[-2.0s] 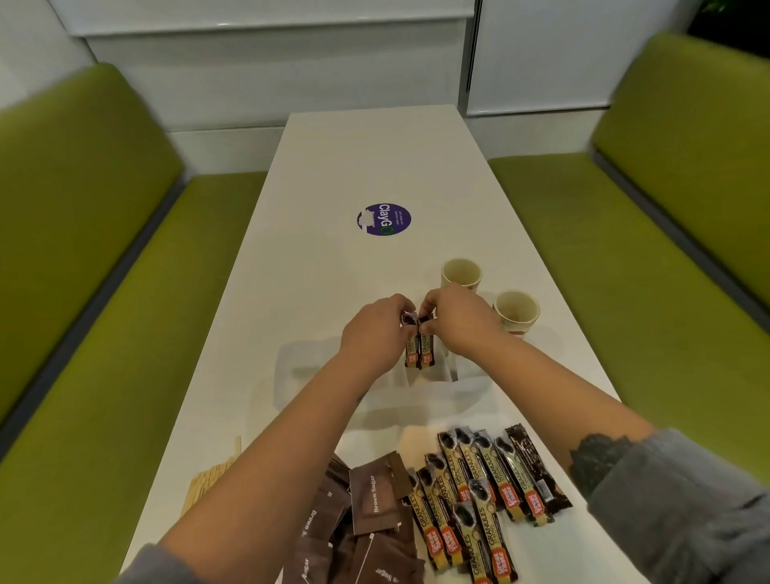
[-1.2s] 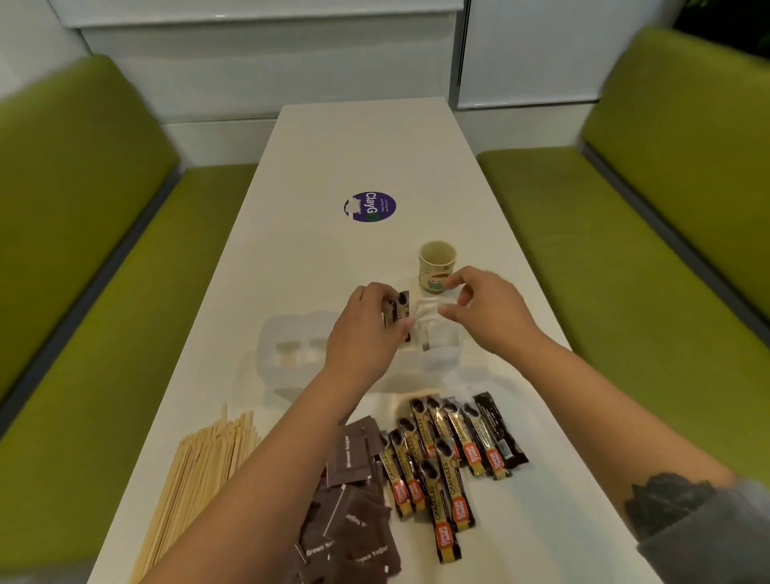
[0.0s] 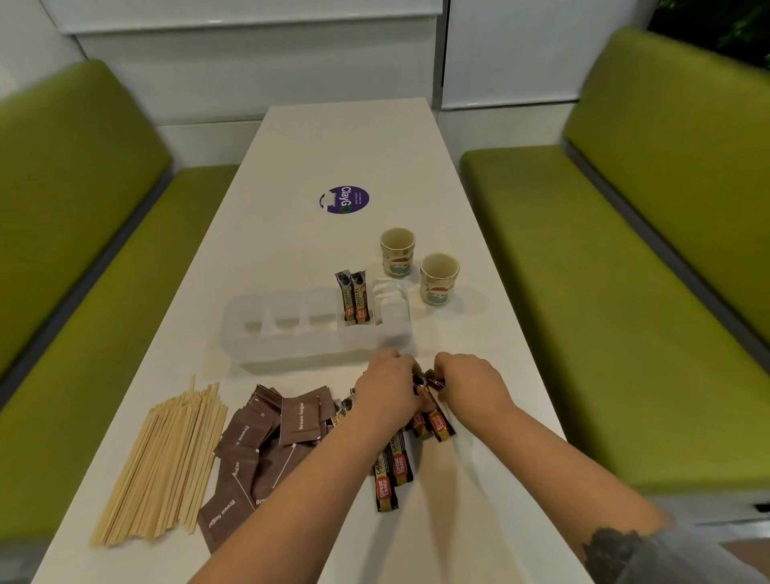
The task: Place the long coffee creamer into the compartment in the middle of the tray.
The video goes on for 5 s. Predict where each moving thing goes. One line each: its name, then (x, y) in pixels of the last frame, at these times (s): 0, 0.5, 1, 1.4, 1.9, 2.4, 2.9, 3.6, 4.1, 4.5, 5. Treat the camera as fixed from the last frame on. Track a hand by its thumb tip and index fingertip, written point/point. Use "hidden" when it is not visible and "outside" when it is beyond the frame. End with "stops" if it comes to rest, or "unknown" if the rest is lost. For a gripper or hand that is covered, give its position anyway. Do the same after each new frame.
black and gold creamer stick: (432, 409) (432, 387) (375, 311) (341, 287) (344, 301) (343, 303) (345, 300) (345, 300) (345, 300) (345, 300) hidden
black and gold creamer stick: (437, 383) (447, 380) (400, 311) (355, 282) (361, 301) (361, 303) (364, 300) (364, 300) (364, 300) (364, 300) hidden
black and gold creamer stick: (399, 453) (399, 453) (399, 453) (399, 453) (399, 453) (399, 453) (399, 453) (399, 453) (395, 427) (374, 356) (341, 298)
black and gold creamer stick: (419, 421) (419, 421) (419, 421) (419, 421) (419, 421) (419, 421) (419, 421) (419, 421) (425, 401) (410, 345) (365, 293)
left hand: (431, 403)/(416, 370) (428, 359)/(422, 346) (371, 284)/(369, 278) (335, 257)/(340, 260) (346, 279)/(343, 282) (346, 280)/(334, 260) (363, 293)/(343, 272) (405, 442)/(386, 389) (402, 422)/(386, 381) (372, 338)/(367, 320) (335, 269)/(335, 264)
right hand: (444, 382)/(441, 371) (444, 369)/(425, 341) (390, 289)/(391, 280) (360, 263)/(364, 258) (364, 281)/(363, 283) (361, 286)/(369, 273) (373, 285)/(385, 268) (400, 389)/(413, 375) (423, 398)/(428, 386) (405, 336)/(403, 308) (367, 266)/(369, 262)

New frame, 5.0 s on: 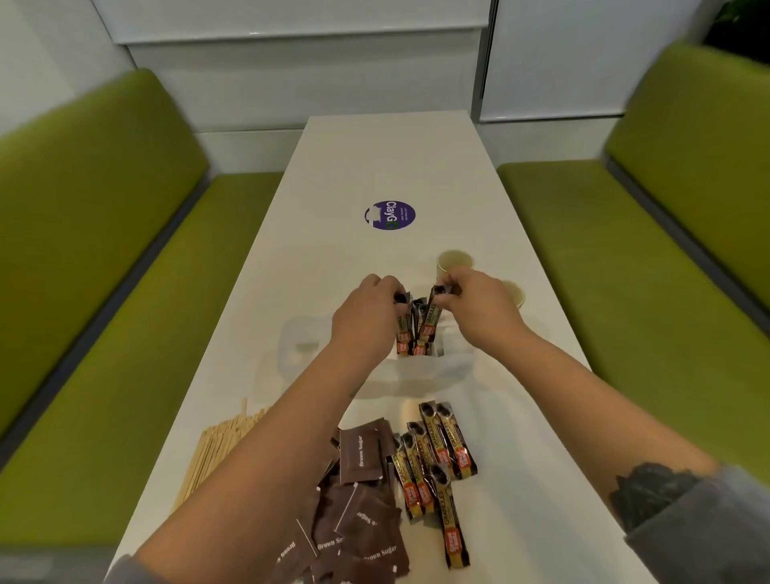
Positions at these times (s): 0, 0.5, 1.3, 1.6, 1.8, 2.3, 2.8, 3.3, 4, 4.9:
black and gold creamer stick: (437, 441) (437, 441) (437, 441) (437, 441) (437, 441) (437, 441) (440, 432) (435, 382) (402, 328) (404, 329)
black and gold creamer stick: (456, 441) (456, 441) (456, 441) (456, 441) (456, 441) (456, 441) (462, 433) (480, 377) (427, 323) (425, 330)
left hand: (401, 296)/(399, 290) (397, 319)/(395, 308) (416, 323)/(391, 302) (422, 342)/(402, 326) (431, 371)/(417, 354) (445, 435)/(421, 385) (446, 433)/(432, 390) (431, 356)/(432, 345) (397, 302)/(400, 295) (412, 333)/(389, 293)
right hand: (435, 294)/(436, 290) (421, 323)/(425, 310) (414, 321)/(434, 299) (431, 334)/(445, 314) (442, 356)/(454, 336) (447, 421)/(459, 400) (472, 434)/(464, 412) (474, 363)/(467, 338) (427, 299)/(433, 295) (424, 332)/(439, 301)

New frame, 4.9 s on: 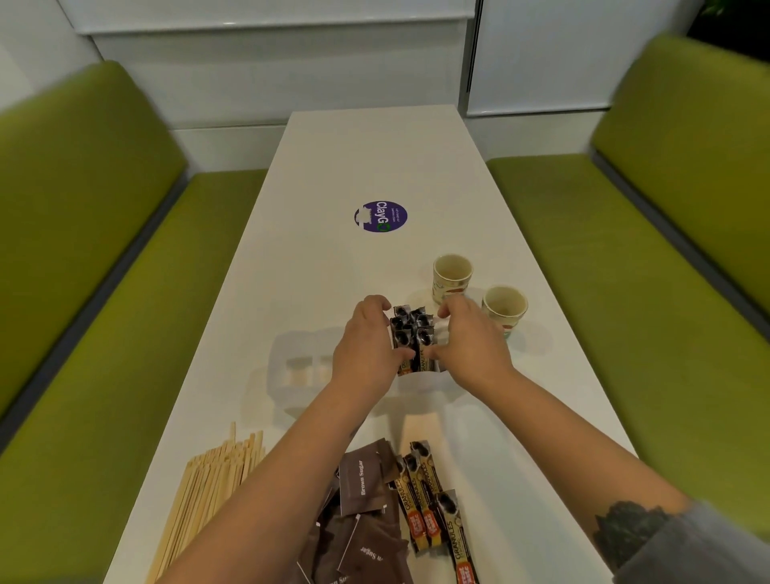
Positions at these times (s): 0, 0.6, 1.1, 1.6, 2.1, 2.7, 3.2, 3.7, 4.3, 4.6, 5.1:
black and gold creamer stick: (425, 501) (425, 501) (425, 501) (419, 493) (424, 473) (410, 350) (403, 348) (402, 348) (401, 352) stops
black and gold creamer stick: (458, 542) (458, 542) (458, 542) (461, 547) (466, 500) (447, 350) (431, 347) (429, 347) (429, 351) (433, 356) (433, 356)
left hand: (412, 348)/(386, 305) (430, 384)/(403, 347) (426, 481)/(409, 425) (431, 500)/(412, 439) (423, 443)/(413, 425) (409, 334)/(405, 322) (406, 336)/(403, 321) (403, 350)/(394, 321) (413, 361)/(390, 320) (416, 367)/(390, 330) (410, 442)/(394, 428)
right hand: (425, 345)/(440, 312) (443, 377)/(457, 343) (445, 514)/(448, 461) (446, 558)/(455, 487) (454, 467)/(460, 452) (444, 329)/(448, 318) (428, 332)/(430, 322) (427, 347)/(429, 325) (422, 363)/(438, 325) (426, 381)/(445, 338) (441, 415)/(453, 398)

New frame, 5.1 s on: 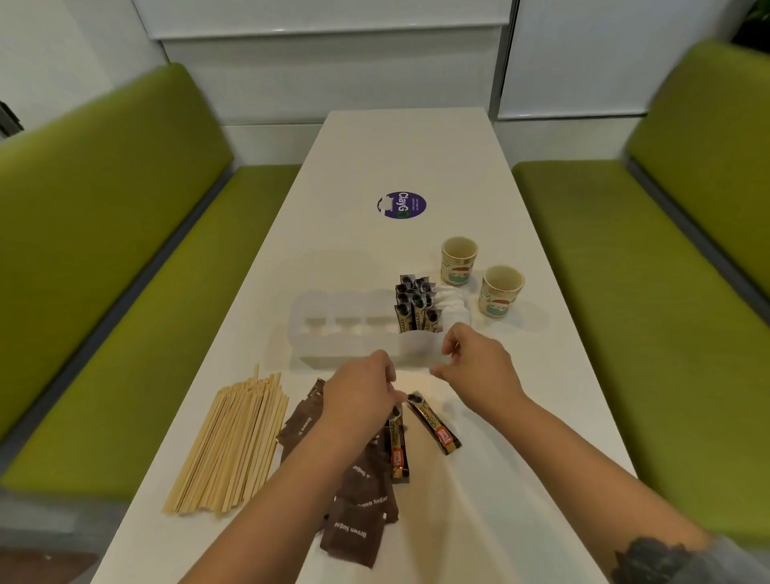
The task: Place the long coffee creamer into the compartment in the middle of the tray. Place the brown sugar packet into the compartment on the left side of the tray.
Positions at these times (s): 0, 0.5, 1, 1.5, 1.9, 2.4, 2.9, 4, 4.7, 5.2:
black and gold creamer stick: (397, 443) (403, 446) (416, 431) (416, 393) (404, 320) (401, 310) (404, 317) stops
black and gold creamer stick: (433, 423) (432, 426) (441, 429) (448, 386) (446, 304) (433, 309) (430, 316) (422, 321) stops
left hand: (403, 386)/(390, 374) (407, 434)/(387, 408) (418, 433)/(400, 410) (415, 388)/(398, 356) (400, 308)/(401, 292) (398, 301)/(395, 288) (400, 304)/(401, 302) (383, 327)/(374, 310) (297, 409)/(315, 389) (311, 427)/(322, 392)
right hand: (432, 366)/(443, 352) (430, 420)/(438, 400) (453, 430)/(445, 415) (445, 389)/(436, 344) (450, 297)/(449, 285) (440, 302)/(434, 293) (426, 313)/(429, 306) (422, 326)/(441, 309) (379, 422)/(378, 395) (357, 430)/(360, 388)

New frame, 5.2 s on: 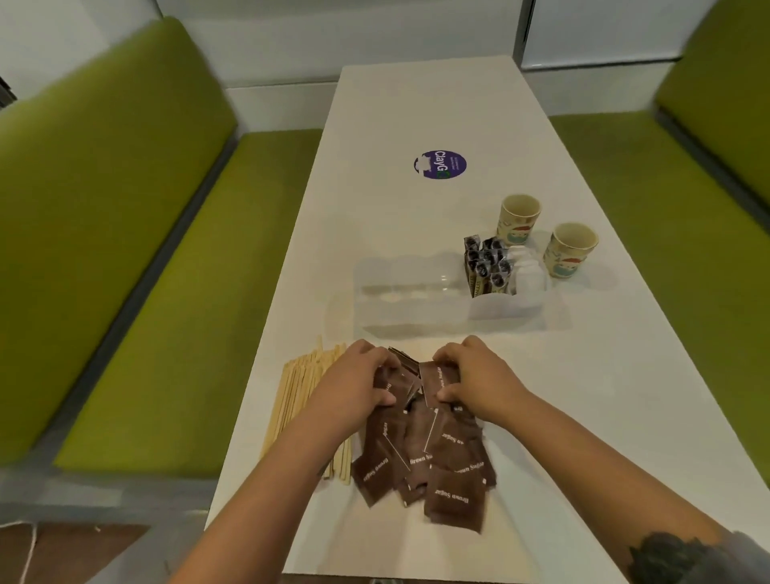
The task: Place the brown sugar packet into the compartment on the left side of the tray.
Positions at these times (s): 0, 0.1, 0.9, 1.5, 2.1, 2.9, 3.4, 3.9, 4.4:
brown sugar packet: (440, 383) (441, 383) (463, 410) (457, 422) (465, 405) (438, 271) (450, 278) (442, 289) (436, 290)
brown sugar packet: (396, 385) (396, 385) (387, 387) (398, 380) (404, 361) (429, 270) (444, 278) (437, 290) (434, 292)
left hand: (393, 395)/(398, 360) (392, 393)/(399, 362) (388, 382)/(403, 363) (398, 375)/(415, 352) (405, 355)/(413, 341) (434, 269)/(423, 240) (435, 274)/(432, 258) (423, 264)/(415, 240) (412, 359)/(396, 334)
right hand: (437, 396)/(433, 355) (440, 394)/(436, 358) (462, 426)/(449, 390) (456, 445)/(453, 405) (460, 430)/(458, 394) (435, 251)/(430, 244) (447, 257)/(441, 258) (444, 266)/(448, 265) (450, 265)/(445, 265)

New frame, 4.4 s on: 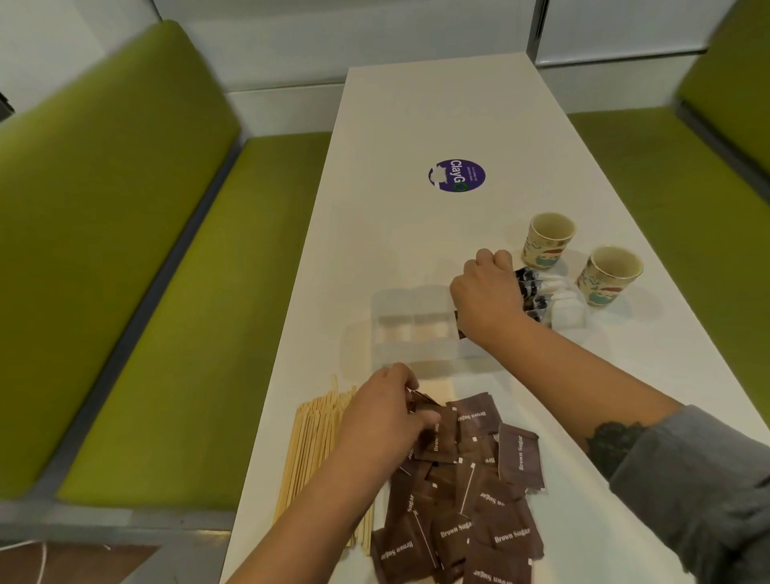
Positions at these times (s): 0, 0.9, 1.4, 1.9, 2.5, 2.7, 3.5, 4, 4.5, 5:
brown sugar packet: (438, 432) (440, 425) (450, 398) (442, 313) (437, 319) (433, 318) (433, 323) stops
brown sugar packet: (520, 456) (523, 462) (494, 413) (469, 317) (468, 324) (466, 326) (469, 327) stops
brown sugar packet: hidden hidden (415, 445) (415, 445) (415, 445) (415, 445) (415, 445) (419, 445) (421, 440) (425, 398)
brown sugar packet: (474, 415) (474, 415) (474, 415) (474, 415) (474, 415) (474, 415) (474, 415) (472, 418) (470, 416) (475, 371)
left hand: (439, 409)/(421, 380) (447, 436)/(449, 398) (446, 378)/(457, 366) (448, 301)/(440, 292) (423, 305)/(430, 294) (417, 297)/(425, 287) (423, 303)/(423, 281) (430, 424)/(417, 392) (422, 447)/(406, 402) (423, 372)/(422, 374)
right hand: (477, 298)/(471, 296) (526, 482)/(522, 432) (505, 429)/(500, 385) (443, 312)/(449, 295) (446, 305)/(440, 297) (440, 301)/(434, 290) (443, 304)/(441, 286) (478, 406)/(458, 385) (467, 421)/(462, 389) (479, 363)/(469, 337)

